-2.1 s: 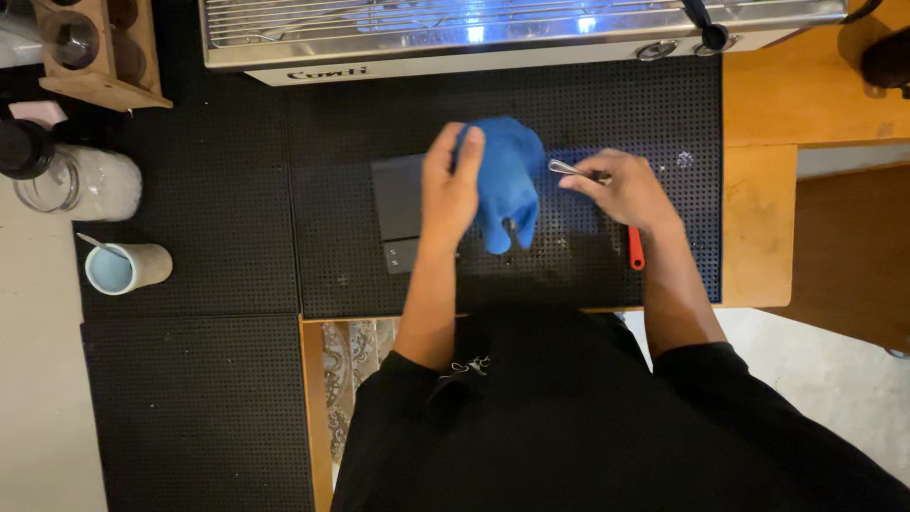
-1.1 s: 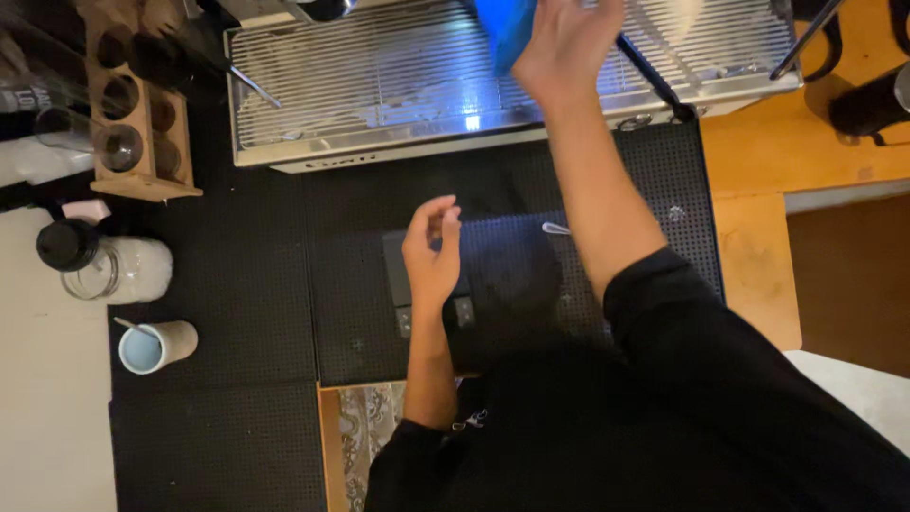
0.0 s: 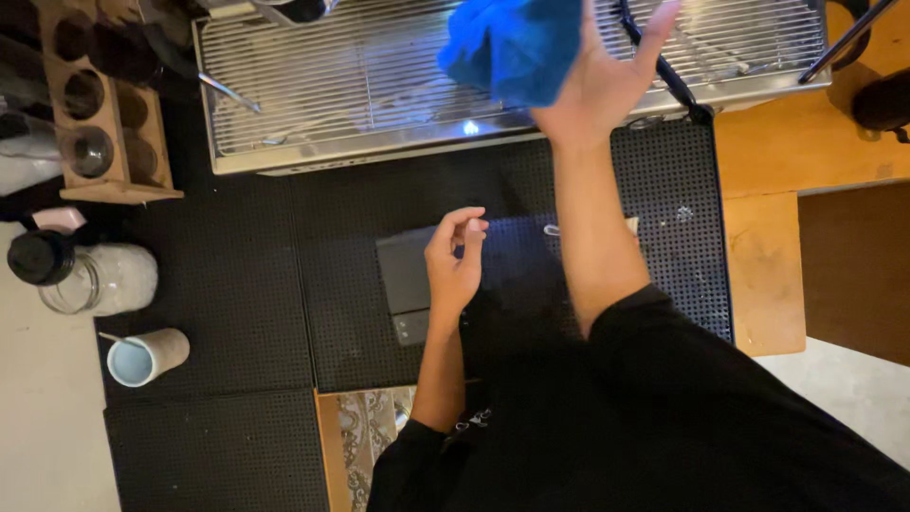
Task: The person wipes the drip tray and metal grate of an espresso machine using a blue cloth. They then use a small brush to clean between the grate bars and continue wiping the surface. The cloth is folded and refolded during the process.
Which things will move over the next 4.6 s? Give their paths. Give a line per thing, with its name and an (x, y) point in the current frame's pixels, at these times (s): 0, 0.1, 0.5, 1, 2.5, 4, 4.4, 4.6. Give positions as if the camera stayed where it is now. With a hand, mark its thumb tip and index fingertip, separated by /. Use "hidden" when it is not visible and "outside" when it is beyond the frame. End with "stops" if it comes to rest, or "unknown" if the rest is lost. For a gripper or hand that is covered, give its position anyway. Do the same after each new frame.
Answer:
blue cloth: (512, 50) (517, 31) (532, 26) (542, 193) (521, 266) stops
long black cleaning brush: (668, 74) (668, 74) (668, 74) (668, 74) (466, 196) (382, 95) (398, 68) (358, 54)
left hand: (476, 219)/(479, 207) (478, 222)/(481, 209) (478, 227)/(481, 216) (493, 211)/(487, 162) (283, 188)/(273, 166) (338, 285)/(324, 269) stops
right hand: outside outside outside (576, 209)/(553, 146) (450, 250)/(452, 230) (346, 134)/(341, 122) (356, 114)/(348, 106) (322, 90)/(315, 85)

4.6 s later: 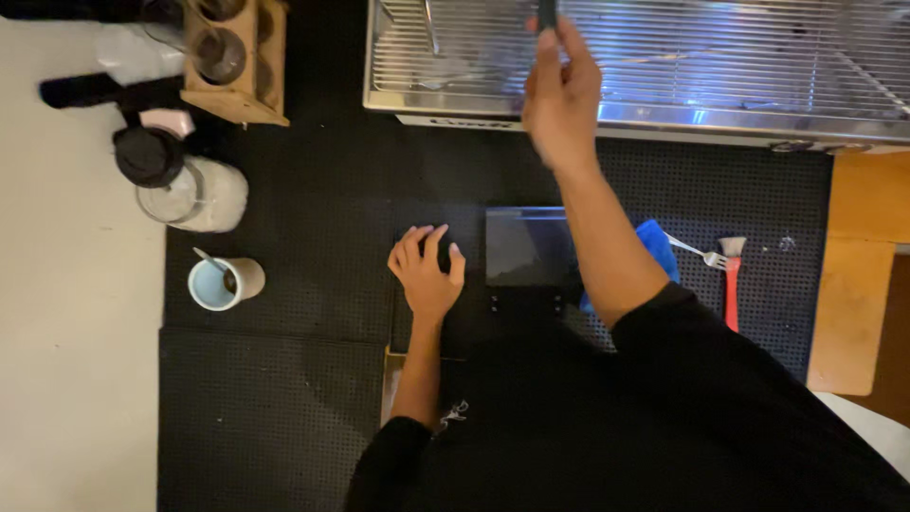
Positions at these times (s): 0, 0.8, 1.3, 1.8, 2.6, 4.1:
long black cleaning brush: (547, 14) (576, 13) (546, 13) (530, 17) hidden (561, 57)
right hand: (548, 44)/(530, 37) (564, 42)/(549, 32) (545, 42)/(529, 38) (539, 54)/(522, 52) (557, 33)/(541, 39) (567, 86)/(546, 119)

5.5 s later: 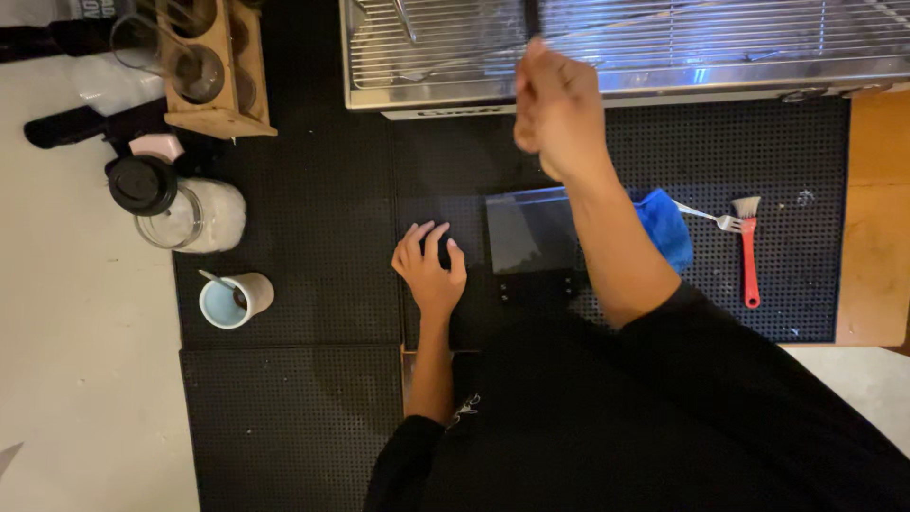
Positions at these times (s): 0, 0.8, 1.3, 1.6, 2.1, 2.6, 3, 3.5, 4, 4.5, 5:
long black cleaning brush: (533, 18) (563, 36) (574, 31) (580, 28) (550, 33) (536, 13) outside (514, 7) (523, 29) (560, 42) (589, 8)
right hand: (541, 41)/(530, 89) (557, 64)/(542, 102) (538, 26)/(524, 58) (575, 41)/(554, 82) (555, 73)/(538, 110) (536, 23)/(520, 63) (529, 9)/(506, 45) (526, 46)/(512, 55) (535, 66)/(518, 80) (561, 61)/(538, 81) (576, 39)/(551, 63)

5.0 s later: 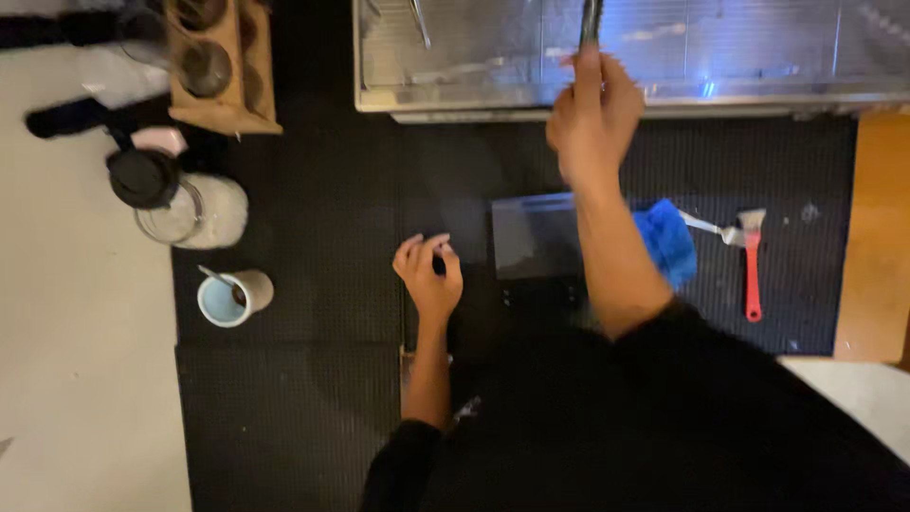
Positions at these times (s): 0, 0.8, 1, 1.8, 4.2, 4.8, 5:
long black cleaning brush: (590, 23) (537, 36) (545, 44) (524, 20) hidden hidden hidden
right hand: (577, 53)/(552, 76) (537, 68)/(521, 91) (546, 70)/(530, 102) (548, 19)/(513, 44) (563, 51)/(542, 69) (537, 59)/(524, 74) (581, 55)/(560, 81)

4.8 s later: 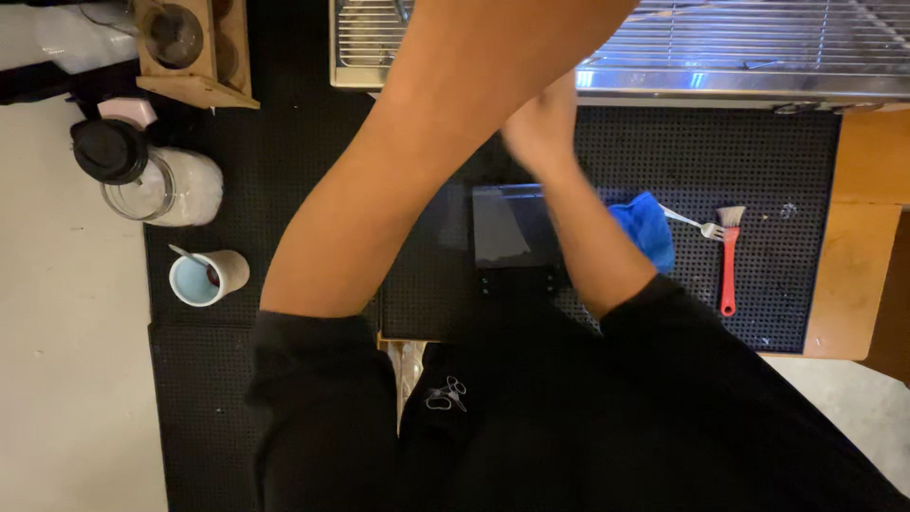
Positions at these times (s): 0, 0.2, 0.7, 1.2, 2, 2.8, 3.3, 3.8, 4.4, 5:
blue cloth: (644, 232) (644, 232) (644, 232) (644, 232) (644, 232) (644, 232) (644, 232) (647, 253) (611, 245) (552, 242)
small metal fork: (695, 225) (695, 225) (695, 225) (695, 225) (695, 225) (695, 225) (695, 225) (695, 225) (684, 214) (647, 219)
long black cleaning brush: hidden hidden hidden hidden (499, 48) (570, 33) hidden hidden hidden hidden
right hand: (526, 65)/(513, 79) (571, 63)/(550, 88) (557, 26)/(535, 58) (537, 5)/(512, 44) (500, 55)/(487, 93) (574, 55)/(552, 91) (612, 96)/(616, 91) unknown

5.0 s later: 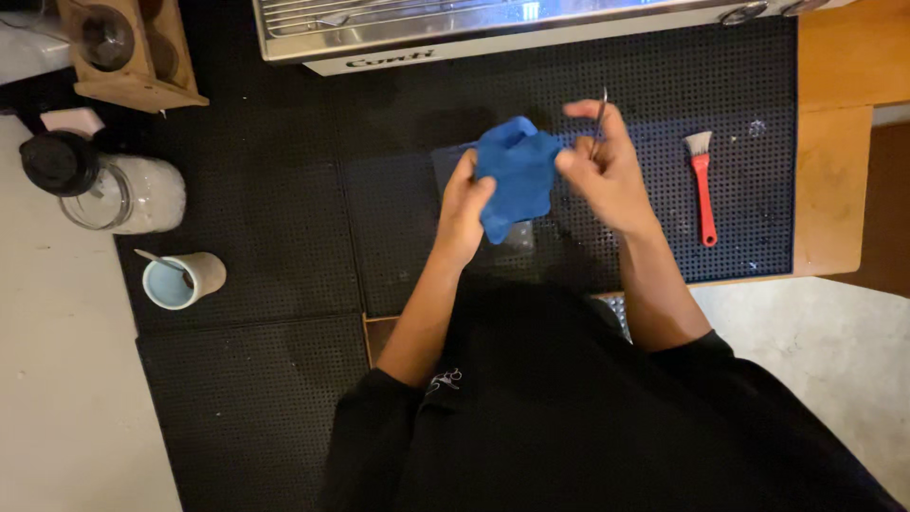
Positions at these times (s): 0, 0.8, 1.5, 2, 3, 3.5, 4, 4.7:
blue cloth: (515, 174) (518, 198) (512, 146) (505, 133) (514, 169) (495, 184) (509, 184) (510, 182)
small metal fork: (599, 125) (639, 141) (569, 135) (626, 114) (622, 141) (578, 162) (588, 139) (558, 137)
left hand: (491, 182)/(498, 156) (515, 162)/(524, 170) (521, 141)/(501, 123) (440, 126)/(493, 105) (490, 176)/(498, 148) (481, 193)/(481, 162) (488, 182)/(498, 175) (491, 166)/(490, 153)
right hand: (555, 160)/(554, 129) (604, 138)/(563, 158) (546, 151)/(549, 122) (610, 118)/(617, 109) (583, 148)/(600, 128) (546, 179)/(549, 164) (562, 157)/(560, 151) (563, 147)/(543, 146)

